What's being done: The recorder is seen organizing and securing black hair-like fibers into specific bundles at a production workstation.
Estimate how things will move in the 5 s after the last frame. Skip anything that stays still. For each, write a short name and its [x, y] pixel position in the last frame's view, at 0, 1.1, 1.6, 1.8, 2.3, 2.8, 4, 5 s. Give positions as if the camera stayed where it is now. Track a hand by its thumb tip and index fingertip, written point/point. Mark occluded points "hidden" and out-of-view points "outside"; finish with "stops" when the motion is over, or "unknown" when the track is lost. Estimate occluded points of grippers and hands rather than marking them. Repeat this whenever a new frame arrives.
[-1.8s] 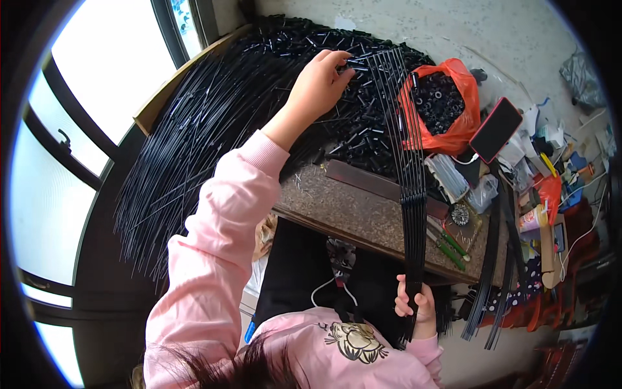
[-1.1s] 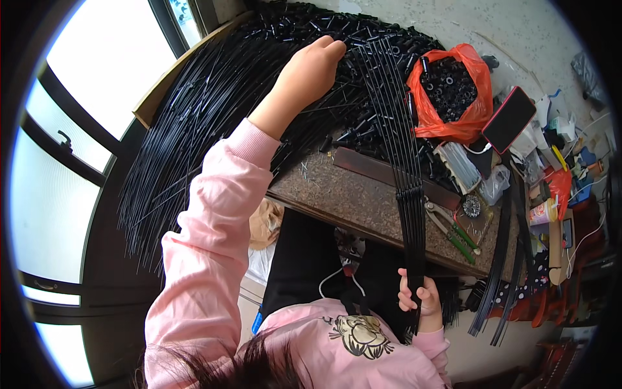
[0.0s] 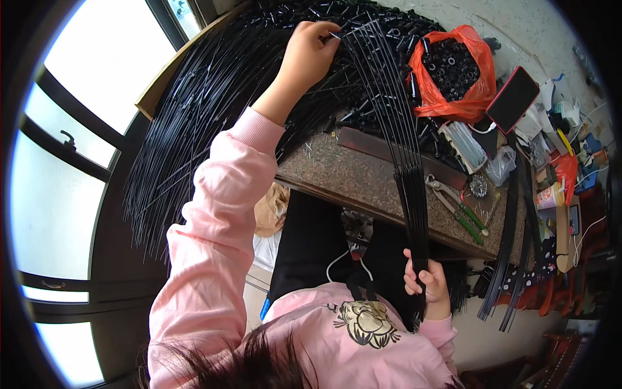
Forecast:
bundle of black umbrella ribs: [408, 177] [395, 149] [402, 120] [406, 90] [423, 90] [484, 123] [395, 220] [394, 205]
left hand: [344, 47]/[337, 36] [409, 131]/[413, 129] [410, 92]/[416, 95] [392, 68]/[422, 92] [431, 139]/[437, 146] [414, 125]/[419, 127] [402, 103]/[402, 98] [436, 224]/[461, 189]
right hand: [431, 283]/[413, 258] [427, 219]/[439, 198] [428, 240]/[419, 263] [451, 228]/[449, 257] [505, 273]/[491, 306] [470, 287]/[460, 307] [352, 253]/[348, 255] [357, 248]/[353, 253]

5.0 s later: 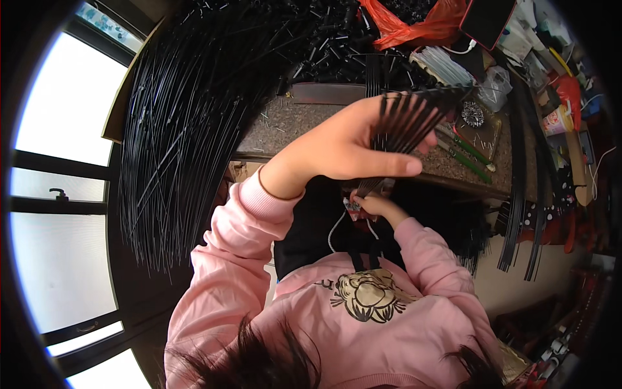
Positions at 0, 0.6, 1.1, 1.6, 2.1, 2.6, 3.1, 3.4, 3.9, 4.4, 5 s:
bundle of black umbrella ribs: [381, 156] [377, 154] [401, 146] [371, 158] [375, 160] [377, 162] [383, 160] [378, 154] [389, 119] [391, 153] [391, 163]
left hand: [419, 174]/[445, 124] [438, 129]/[438, 134] [451, 125]/[456, 125] [437, 129]/[441, 126] [434, 131]/[438, 131] [437, 132]/[440, 136] [439, 134]/[441, 134] [429, 124]/[436, 126] [415, 139]/[419, 135] [414, 111]/[413, 81] [410, 116]/[411, 83]
right hand: [359, 208]/[356, 213] [369, 200]/[369, 201] [513, 122]/[522, 108] [484, 98]/[484, 89] [480, 114]/[485, 106] [484, 113]/[488, 103] [478, 117]/[486, 90] [429, 155]/[423, 109] [374, 159]/[374, 134] [376, 176]/[367, 166] [382, 174]/[376, 163]

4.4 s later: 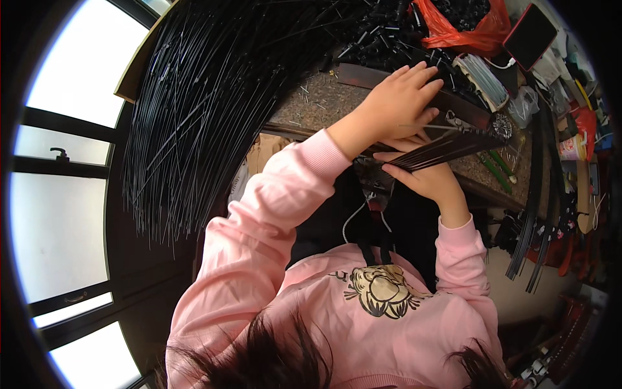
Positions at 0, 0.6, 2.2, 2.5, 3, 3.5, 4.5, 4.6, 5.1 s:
bundle of black umbrella ribs: [413, 159] [410, 168] hidden [438, 169] [412, 187] [408, 190] [397, 215] [396, 216] [398, 221]
thin metal wire: hidden hidden hidden [485, 85] [488, 86] [466, 77] [435, 78] [434, 79] [425, 72]
right hand: [394, 179]/[386, 167] [400, 178]/[397, 165] [501, 104]/[503, 103] [500, 102]/[504, 102] [506, 102]/[508, 103] [489, 102]/[487, 97] [478, 93]/[478, 90] [476, 94]/[476, 91] [445, 80]/[440, 80]

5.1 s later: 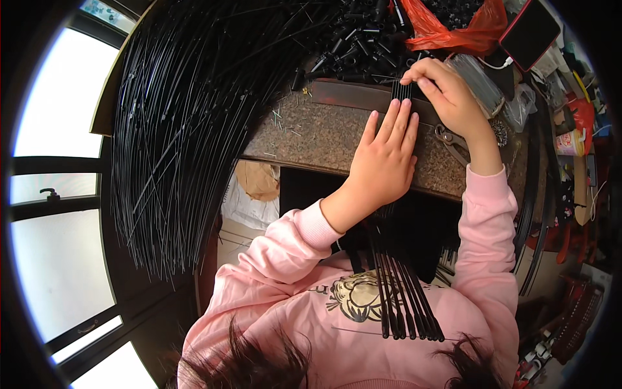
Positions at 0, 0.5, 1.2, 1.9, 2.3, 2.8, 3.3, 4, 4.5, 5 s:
right hand: [430, 85]/[424, 84] [424, 111]/[416, 103] [459, 69]/[455, 67] [436, 109]/[435, 107] [432, 117]/[425, 109] [434, 116]/[426, 106] [427, 118]/[415, 106] [433, 126]/[423, 117] [444, 99]/[441, 95] [468, 97]/[467, 93]

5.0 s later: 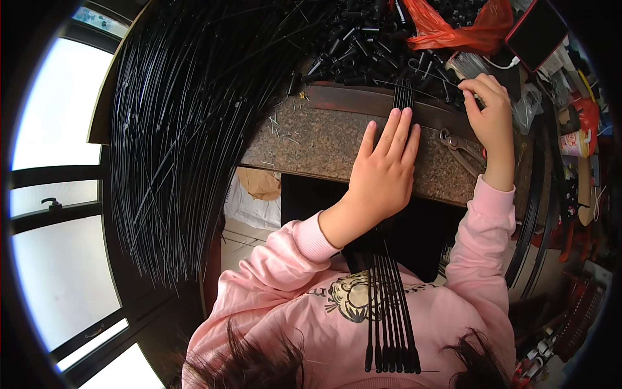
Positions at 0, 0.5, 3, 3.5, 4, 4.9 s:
thin metal wire: [408, 88] [408, 88] [415, 106] stops
right hand: [475, 97]/[474, 92] [466, 107]/[465, 101] [464, 113]/[464, 109] [462, 112]/[461, 109] [459, 114]/[459, 112] [458, 111]/[457, 105]

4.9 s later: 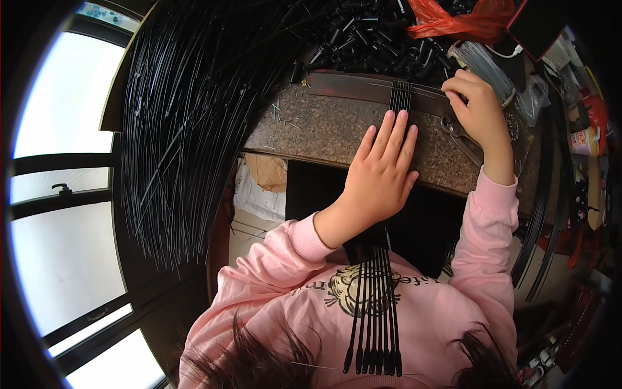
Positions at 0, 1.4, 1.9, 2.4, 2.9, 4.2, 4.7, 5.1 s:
bundle of black umbrella ribs: hidden [372, 241] [374, 230] [360, 219] [397, 179] [508, 148] [502, 179] [523, 154]
right hand: [460, 99]/[458, 92] [442, 81]/[441, 75] [463, 186]/[441, 144] [355, 237]/[352, 230] [370, 234]/[365, 238] unknown

